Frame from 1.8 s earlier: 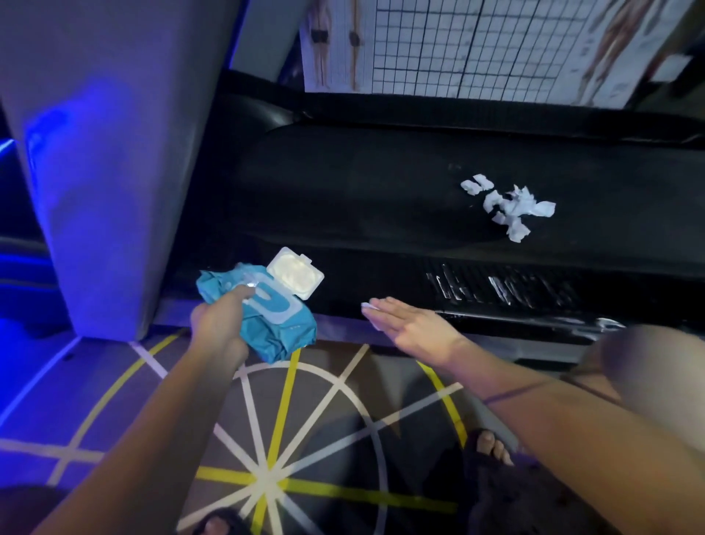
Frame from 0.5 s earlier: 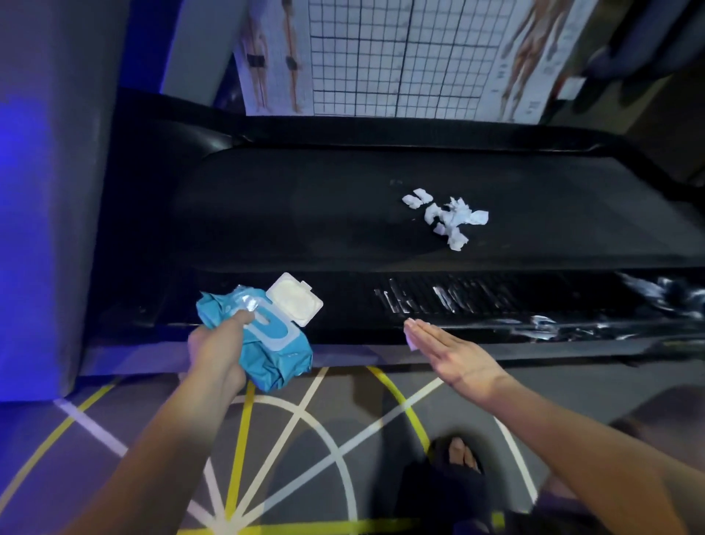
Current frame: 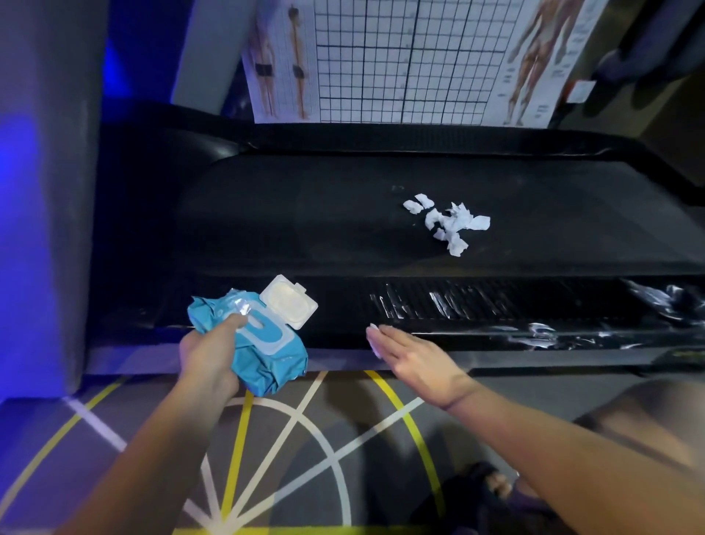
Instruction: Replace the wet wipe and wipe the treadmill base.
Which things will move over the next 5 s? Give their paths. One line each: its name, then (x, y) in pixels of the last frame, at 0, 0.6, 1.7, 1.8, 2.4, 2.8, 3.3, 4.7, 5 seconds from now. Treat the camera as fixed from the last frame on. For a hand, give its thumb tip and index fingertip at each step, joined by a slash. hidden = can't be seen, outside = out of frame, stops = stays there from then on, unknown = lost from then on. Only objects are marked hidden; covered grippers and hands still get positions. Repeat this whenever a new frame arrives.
teal wet wipe pack: (256, 338) (276, 334) (263, 341) (270, 340) (251, 344) (266, 341) stops
white wet wipe: (374, 340) (454, 345) (374, 313) (378, 323) (376, 293) (386, 313) (389, 314) (383, 317) (380, 308)
left hand: (248, 316)/(237, 315) (272, 309)/(258, 307) (259, 318)/(250, 318) (265, 316)/(256, 317) (245, 322)/(239, 322) (261, 318)/(251, 318) stops
right hand: (398, 364)/(375, 341) (473, 363)/(452, 354) (397, 325)/(372, 323) (403, 334)/(377, 329) (396, 308)/(379, 300) (414, 321)/(388, 322) (408, 321)/(398, 329) (393, 319)/(381, 321) (392, 312)/(375, 307)

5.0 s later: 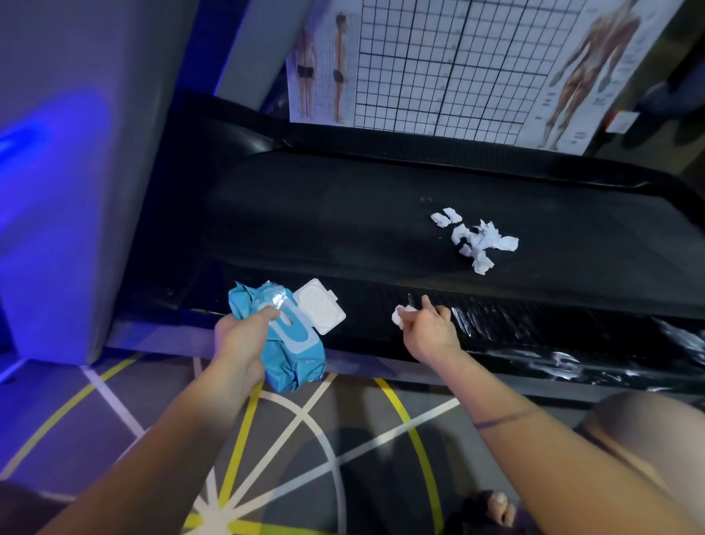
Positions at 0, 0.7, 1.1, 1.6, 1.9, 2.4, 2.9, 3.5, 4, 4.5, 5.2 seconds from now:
teal wet wipe pack: (283, 332) (303, 331) (297, 332) (299, 333) (295, 334) (307, 329) (305, 332) (314, 319) (314, 325) stops
white wet wipe: (400, 317) (430, 334) (404, 331) (400, 335) (408, 337) (434, 334) (416, 337) (429, 306) (412, 296) (423, 327) (409, 293)
left hand: (279, 311)/(270, 311) (299, 307)/(288, 308) (294, 308)/(282, 309) (296, 309)/(284, 308) (289, 309)/(279, 308) (300, 305)/(290, 304) (300, 309)/(291, 309) (307, 300)/(302, 295) (304, 308)/(298, 304) (305, 309)/(296, 305) (303, 310)/(290, 307)
right hand: (412, 322)/(394, 315) (447, 337)/(440, 353) (414, 332)/(407, 340) (413, 340)/(404, 335) (422, 337)/(409, 345) (440, 317)/(428, 321) (412, 323)/(412, 324) (437, 293)/(430, 294) (420, 288)/(405, 284) (427, 324)/(413, 319) (417, 292)/(420, 308)

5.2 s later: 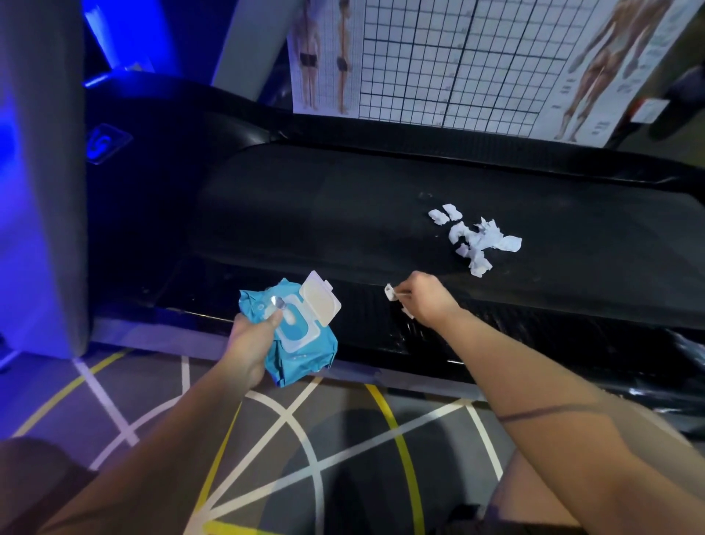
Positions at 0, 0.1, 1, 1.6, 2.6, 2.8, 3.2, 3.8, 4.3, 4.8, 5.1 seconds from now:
white wet wipe: (394, 297) (395, 297) (391, 302) (402, 349) (400, 349) (414, 355) (414, 313) (406, 319) (402, 323) (415, 317) (392, 330)
right hand: (403, 295)/(404, 313) (406, 298)/(403, 310) (394, 301)/(394, 303) (413, 348)/(404, 347) (398, 335)/(382, 334) (415, 344)/(403, 347) (429, 313)/(414, 311) (420, 331)/(413, 332) (415, 336)/(420, 337) (432, 301)/(410, 308) (384, 339)/(383, 336)

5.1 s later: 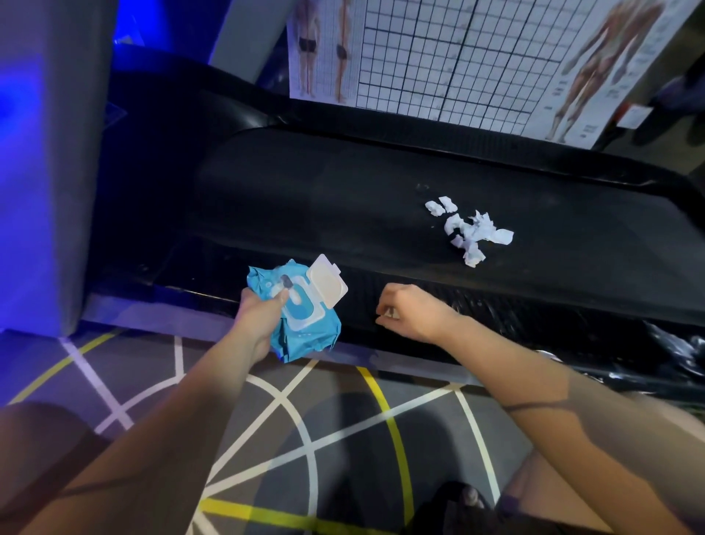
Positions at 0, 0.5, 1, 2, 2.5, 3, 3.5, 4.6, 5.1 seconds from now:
white wet wipe: (391, 313) (424, 298) (410, 297) (411, 309) (455, 285) (422, 309) (428, 326) (406, 299) (407, 307)
right hand: (383, 321)/(382, 319) (420, 307)/(410, 293) (406, 303)/(406, 307) (417, 308)/(417, 322) (447, 273)/(453, 283) (421, 307)/(419, 317) (426, 323)/(425, 331) (417, 301)/(406, 301) (415, 306)/(410, 309)

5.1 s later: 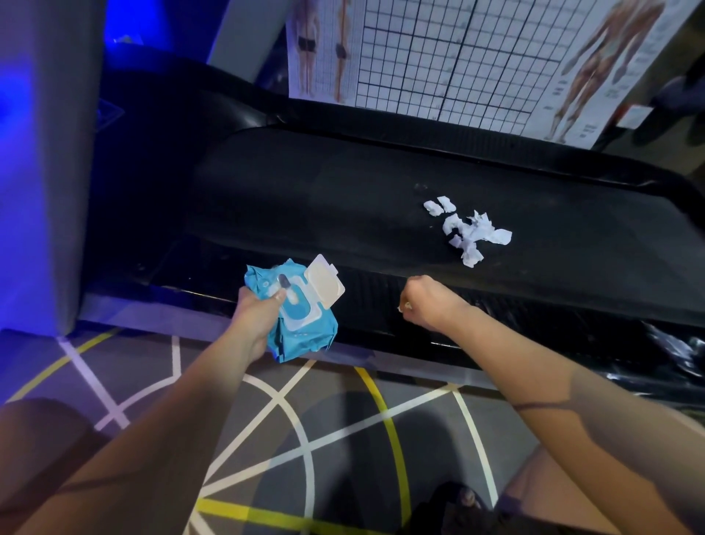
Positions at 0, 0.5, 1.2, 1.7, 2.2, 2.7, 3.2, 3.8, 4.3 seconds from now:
teal wet wipe pack: (295, 309) (296, 309) (294, 310) (295, 309) (295, 308) (285, 294) (253, 307) (286, 298) (311, 267)
white wet wipe: (404, 307) (409, 314) (397, 309) (389, 305) (402, 299) (415, 292) (380, 278) (396, 340) (425, 291)
left hand: (283, 291)/(266, 287) (282, 292)/(266, 286) (282, 292)/(266, 288) (282, 293)/(267, 288) (283, 292)/(265, 285) (273, 279)/(264, 275) (239, 285)/(233, 280) (274, 277)/(261, 275) (302, 246)/(295, 243)
right hand: (412, 306)/(408, 309) (415, 315)/(408, 320) (383, 317)/(372, 313) (400, 313)/(385, 304) (436, 324)/(435, 320) (420, 287)/(412, 288) (393, 278)/(380, 276) (418, 337)/(398, 341) (424, 286)/(432, 293)

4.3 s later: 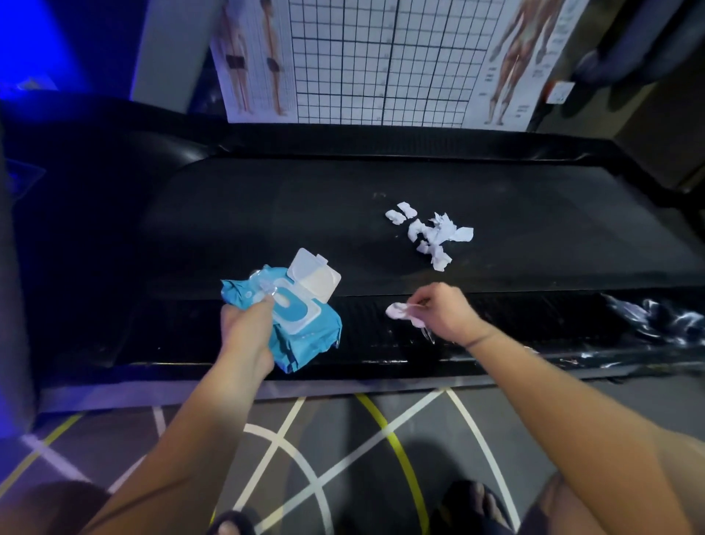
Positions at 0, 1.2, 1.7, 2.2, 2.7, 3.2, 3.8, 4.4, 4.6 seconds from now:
teal wet wipe pack: (287, 313) (314, 349) stops
white wet wipe: (404, 313) (432, 313) (409, 311) (429, 339) (413, 315) (419, 334) (432, 300) (412, 307) (418, 317)
left hand: (274, 296)/(265, 291) (304, 327)/(302, 322) (299, 320)/(295, 315) (306, 322)/(299, 316) (306, 328)/(304, 318) (306, 329)/(306, 320) (309, 327)/(307, 321) stops
right hand: (402, 309)/(411, 314) (439, 316)/(431, 318) (417, 308)/(408, 303) (432, 338)/(424, 331) (421, 317)/(413, 307) (427, 326)/(431, 326) (433, 305)/(442, 300) (422, 306)/(416, 311) (426, 315)/(420, 322)

